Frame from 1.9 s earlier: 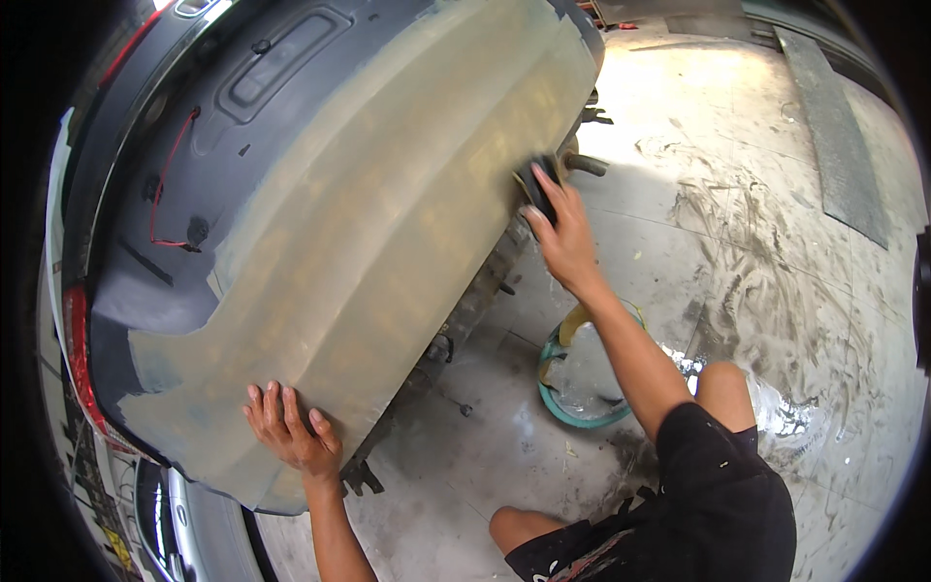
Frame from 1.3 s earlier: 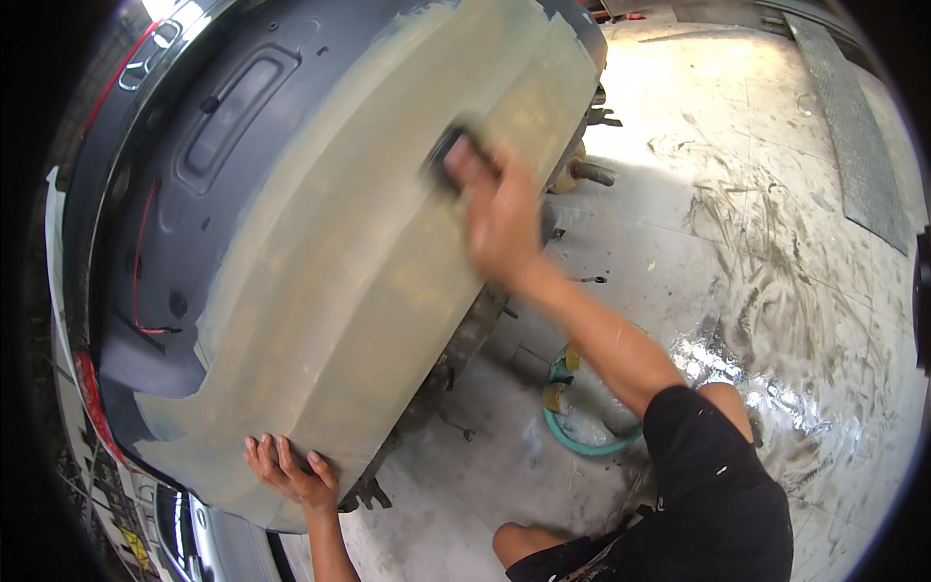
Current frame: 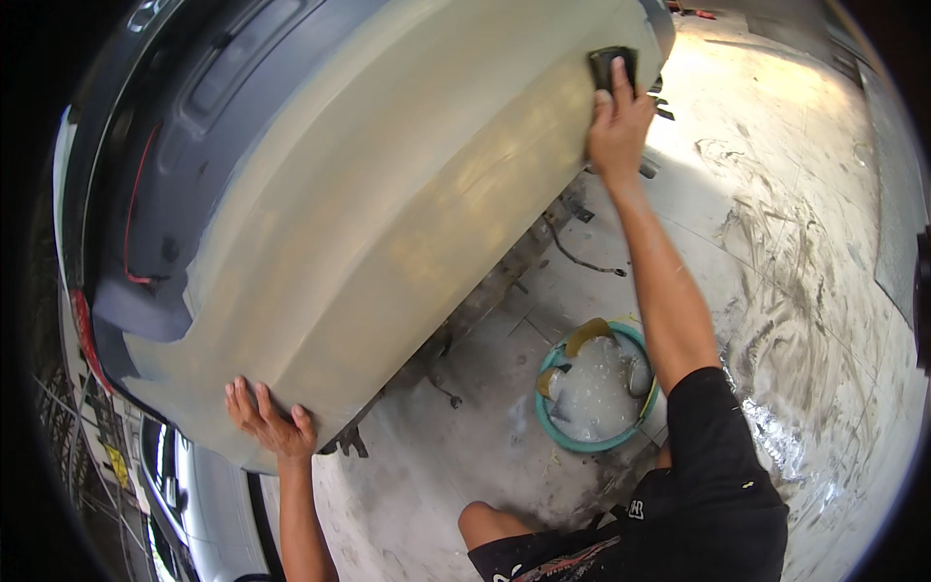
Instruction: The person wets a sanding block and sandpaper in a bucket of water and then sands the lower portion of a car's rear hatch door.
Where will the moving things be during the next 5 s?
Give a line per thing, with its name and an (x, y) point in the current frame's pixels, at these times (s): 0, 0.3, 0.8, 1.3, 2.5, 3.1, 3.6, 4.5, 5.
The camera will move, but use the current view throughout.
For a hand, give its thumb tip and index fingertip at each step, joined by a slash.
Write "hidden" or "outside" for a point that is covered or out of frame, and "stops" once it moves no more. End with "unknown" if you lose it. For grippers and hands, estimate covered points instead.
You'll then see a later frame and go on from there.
black sanding block wrapped in sandpaper: (615, 84) (411, 331) (372, 388) (386, 357) (524, 157) (511, 200) (553, 132) (427, 326) (619, 398)
right hand: (587, 106)/(603, 70) (415, 319)/(421, 283) (381, 369)/(372, 336) (370, 352)/(366, 312) (503, 195)/(508, 145) (474, 234)/(489, 190) (527, 164)/(538, 114) (419, 342)/(410, 317) (589, 368)/(594, 365)

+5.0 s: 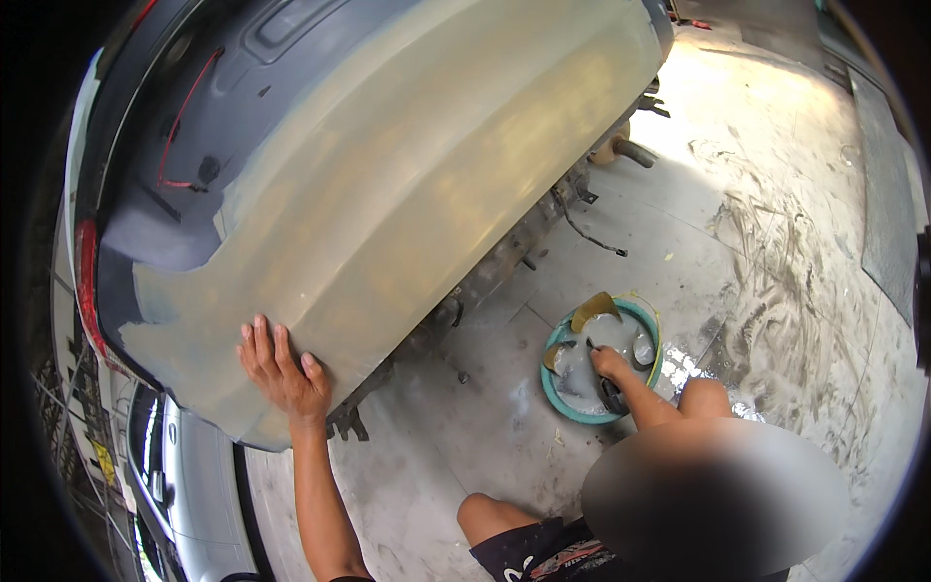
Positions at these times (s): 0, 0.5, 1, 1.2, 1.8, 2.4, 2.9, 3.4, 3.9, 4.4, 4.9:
black sanding block wrapped in sandpaper: (607, 384) (536, 147) (524, 163) (396, 300) (354, 361) (422, 260) (403, 274) (376, 296) (390, 307) (433, 242) (483, 179)
right hand: (575, 356)/(580, 355) (515, 179)/(529, 134) (495, 193)/(507, 152) (403, 303)/(397, 273) (367, 358)/(348, 339) (409, 283)/(404, 251) (404, 300)/(394, 268) (378, 319)/(357, 299) (391, 315)/(367, 298) (438, 250)/(448, 205) (470, 204)/(475, 170)

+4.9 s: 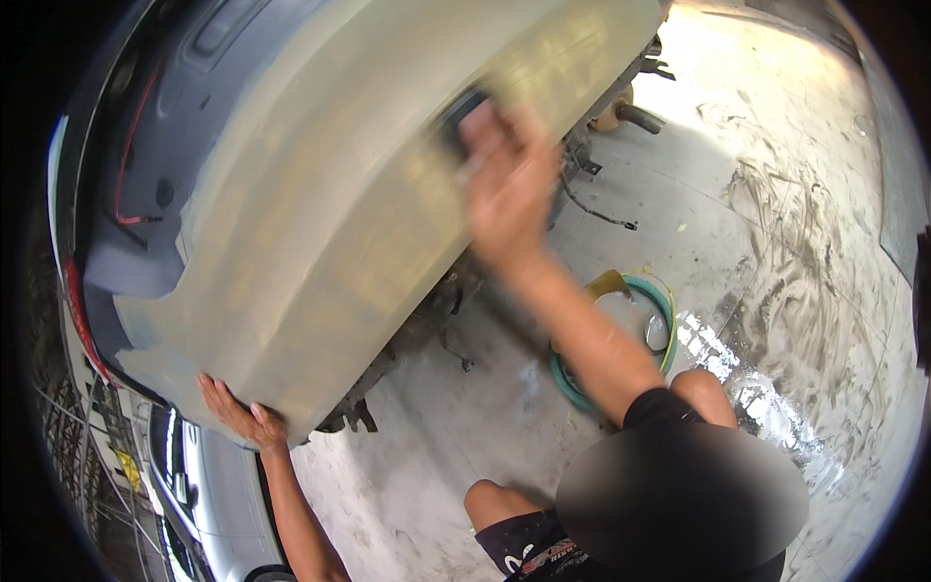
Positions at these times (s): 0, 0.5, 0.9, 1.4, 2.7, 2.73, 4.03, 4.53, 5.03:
black sanding block wrapped in sandpaper: (484, 134) (612, 14) (443, 169) (578, 332) (627, 15) (623, 17) outside outside (597, 32)
left hand: (253, 404)/(214, 379) (251, 407)/(212, 383) (251, 404)/(214, 380) (252, 399)/(218, 376) (269, 303)/(250, 255) (269, 304)/(249, 256) (258, 319)/(236, 275) stops
right hand: (472, 165)/(474, 124) (603, 23)/outside (440, 194)/(424, 155) (560, 323)/(567, 298) (602, 32)/(617, 2) (598, 36)/(613, 4) (612, 5)/outside outside (611, 29)/(620, 3)

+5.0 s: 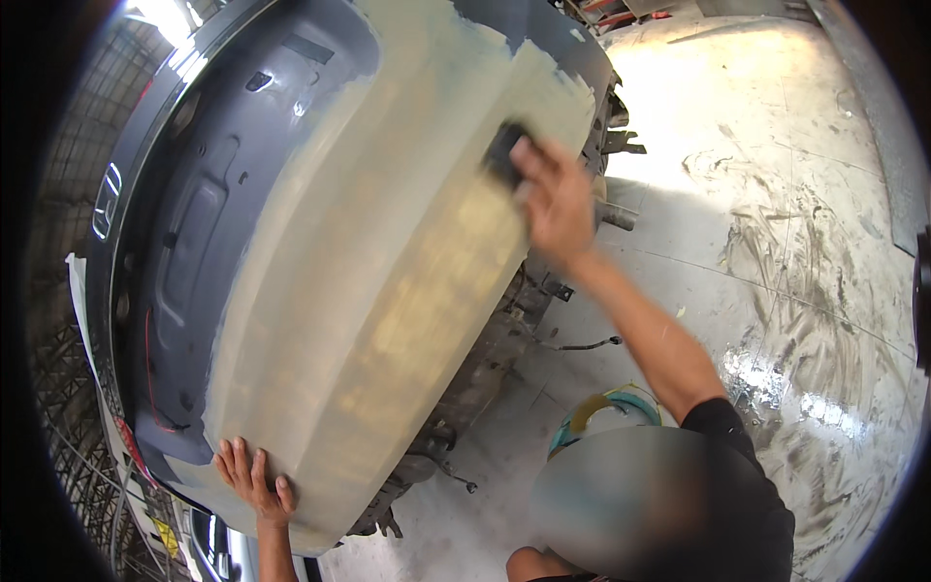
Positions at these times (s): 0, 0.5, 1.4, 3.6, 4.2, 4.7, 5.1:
black sanding block wrapped in sandpaper: (521, 163) (520, 144) (454, 311) hidden hidden (586, 296) (460, 197)
left hand: (278, 478)/(259, 449) (275, 480)/(254, 450) (279, 473)/(260, 445) (308, 441)/(294, 428) (310, 438)/(296, 429) (277, 471)/(269, 448) (274, 472)/(262, 449)
right hand: (537, 151)/(537, 115) (526, 149)/(525, 112) (455, 326)/(435, 296) unknown

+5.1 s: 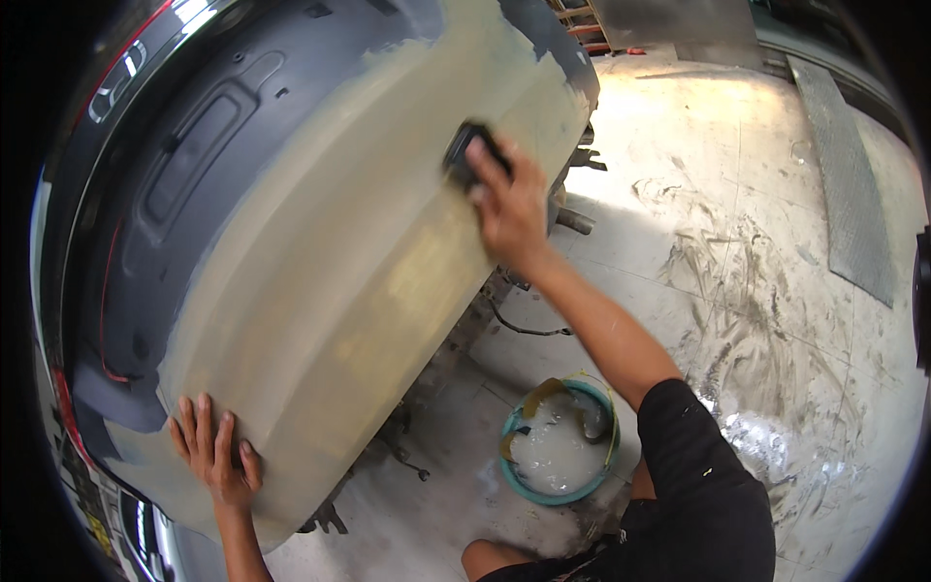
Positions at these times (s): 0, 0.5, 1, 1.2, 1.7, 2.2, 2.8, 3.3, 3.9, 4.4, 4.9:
black sanding block wrapped in sandpaper: (486, 164) (566, 70) (562, 79) (431, 259) (460, 219) (536, 103) (543, 93) (475, 200) (582, 75) (576, 95) (515, 180)
right hand: (482, 180)/(478, 140) (540, 94)/(549, 61) (538, 98)/(544, 69) (440, 239)/(422, 207) (467, 203)/(451, 171) (513, 130)/(521, 93) (534, 98)/(541, 70) (477, 206)/(465, 169) (561, 92)/(568, 69) (562, 108)/(572, 82) (510, 186)/(517, 148)

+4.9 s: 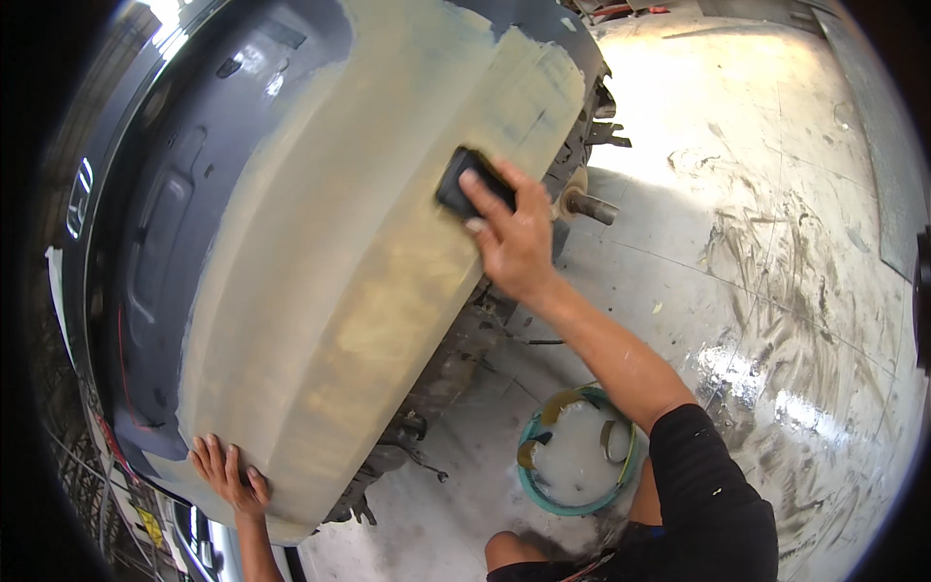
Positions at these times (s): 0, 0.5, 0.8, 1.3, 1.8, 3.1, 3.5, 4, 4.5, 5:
black sanding block wrapped in sandpaper: (486, 192) (498, 160) (550, 84) (479, 175) (490, 185) (574, 75) (437, 266) (606, 460) (512, 245) (361, 280)
right hand: (485, 197)/(479, 156) (492, 173)/(486, 130) (543, 87)/(549, 57) (481, 194)/(468, 154) (485, 195)/(475, 152) (558, 89)/(566, 59) (449, 285)/(429, 255) (574, 451)/(588, 442) (487, 259)/(494, 206) (369, 299)/(334, 265)

